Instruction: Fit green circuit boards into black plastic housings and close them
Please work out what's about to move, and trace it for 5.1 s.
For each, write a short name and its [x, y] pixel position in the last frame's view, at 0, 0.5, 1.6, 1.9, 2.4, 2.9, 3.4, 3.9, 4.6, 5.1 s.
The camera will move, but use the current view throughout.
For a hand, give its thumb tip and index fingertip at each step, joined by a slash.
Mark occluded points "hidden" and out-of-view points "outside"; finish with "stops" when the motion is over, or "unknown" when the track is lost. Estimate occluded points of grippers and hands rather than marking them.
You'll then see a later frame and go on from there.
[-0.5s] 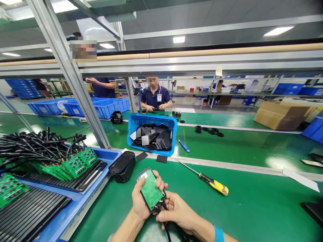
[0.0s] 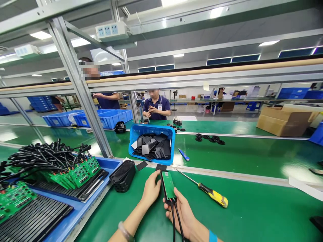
black housing with green circuit board and cables: [168, 186] hidden [164, 187] [166, 185] [166, 181] [158, 194] [158, 196] [159, 187] [165, 201] [166, 204]
black ribbed housing cover: [122, 171] [122, 171] [126, 166] [143, 175] [151, 193] [150, 195] [151, 197] [158, 194] [168, 205] [169, 208]
small black square pad: [161, 167] [160, 168] [128, 164] hidden hidden hidden hidden hidden hidden hidden
left hand: [160, 179]/[161, 171] [160, 172]/[162, 166] [130, 167]/[122, 155] [145, 169]/[141, 163] [143, 178]/[156, 179] [151, 193]/[151, 176] [150, 197]/[150, 175] [155, 187]/[156, 183] [169, 219]/[167, 198] [170, 218]/[169, 204]

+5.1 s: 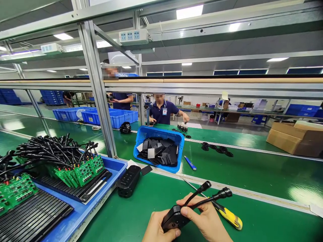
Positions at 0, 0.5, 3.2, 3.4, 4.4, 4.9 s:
black housing with green circuit board and cables: [173, 216] [171, 218] outside outside hidden hidden
black ribbed housing cover: [177, 222] [172, 225] outside outside hidden hidden
left hand: [176, 234]/[174, 216] [179, 236]/[178, 219] [168, 213]/[173, 203] [168, 212]/[173, 203] [162, 201]/[166, 196] [101, 156]/[102, 157]
right hand: [182, 210]/[180, 207] [185, 216]/[177, 210] outside outside unknown

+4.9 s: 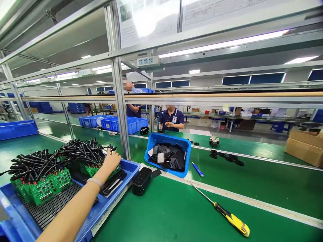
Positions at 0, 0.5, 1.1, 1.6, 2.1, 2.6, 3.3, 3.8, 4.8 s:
green circuit board with two cables: [108, 161] [120, 152] [172, 200] [172, 202] [172, 201] [171, 199] [171, 198] [175, 202] [167, 194]
green circuit board with two cables: [116, 160] [127, 149] [183, 200] [182, 201] [181, 201] [182, 199] [182, 197] [184, 202] [179, 195]
left hand: [119, 157]/[120, 158] [116, 153]/[115, 154] [176, 195]/[177, 200] unknown

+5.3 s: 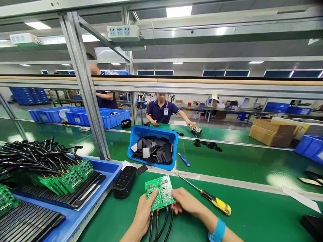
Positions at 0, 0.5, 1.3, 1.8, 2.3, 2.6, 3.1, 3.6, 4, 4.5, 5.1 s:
green circuit board with two cables: [152, 194] [154, 193] [138, 185] stops
green circuit board with two cables: [166, 191] [170, 192] [162, 187] [168, 177] [171, 170] [164, 177] [157, 192] [156, 195] [157, 199] [159, 201] [160, 201]
black housing front with button holes: [124, 178] [124, 178] [126, 176] [144, 182] [148, 189] [156, 193] [153, 197] [154, 196] [156, 201] [159, 203] [159, 203]
yellow and black screwdriver: [207, 196] [207, 196] [207, 196] [207, 196] [207, 196] [207, 196] [207, 196] [207, 196] [207, 196] [200, 193] [177, 179]
left hand: [158, 189]/[161, 192] [159, 189]/[158, 190] [129, 179]/[124, 171] [137, 180]/[144, 178] [152, 186]/[144, 181] [157, 195]/[151, 182] [159, 204]/[151, 182] [156, 193]/[151, 182] [159, 196]/[152, 188] [157, 198]/[153, 183] [157, 199]/[154, 182]
right hand: [171, 188]/[172, 205] [173, 191]/[165, 207] [170, 191]/[163, 197] [179, 177]/[172, 188] [186, 170]/[178, 185] [174, 185]/[168, 182] [166, 205]/[163, 183] [165, 211]/[162, 188] [177, 201]/[174, 197] [202, 192]/[197, 189] [168, 187]/[169, 189]

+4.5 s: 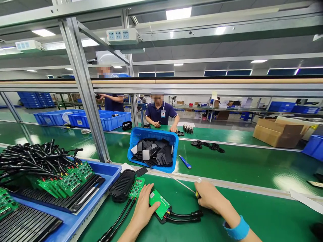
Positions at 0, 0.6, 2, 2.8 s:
green circuit board with two cables: [159, 204] [160, 204] [143, 206] [137, 218]
black housing front with button holes: [159, 206] [160, 207] [142, 209] [135, 219]
yellow and black screwdriver: [201, 197] [177, 183] [195, 191] [195, 191]
left hand: [157, 202]/[153, 186] [157, 203]/[154, 184] [142, 197]/[143, 194] [139, 213]/[142, 204]
right hand: [204, 196]/[199, 192] [168, 192]/[169, 193] [159, 219]/[162, 219] [150, 227]/outside

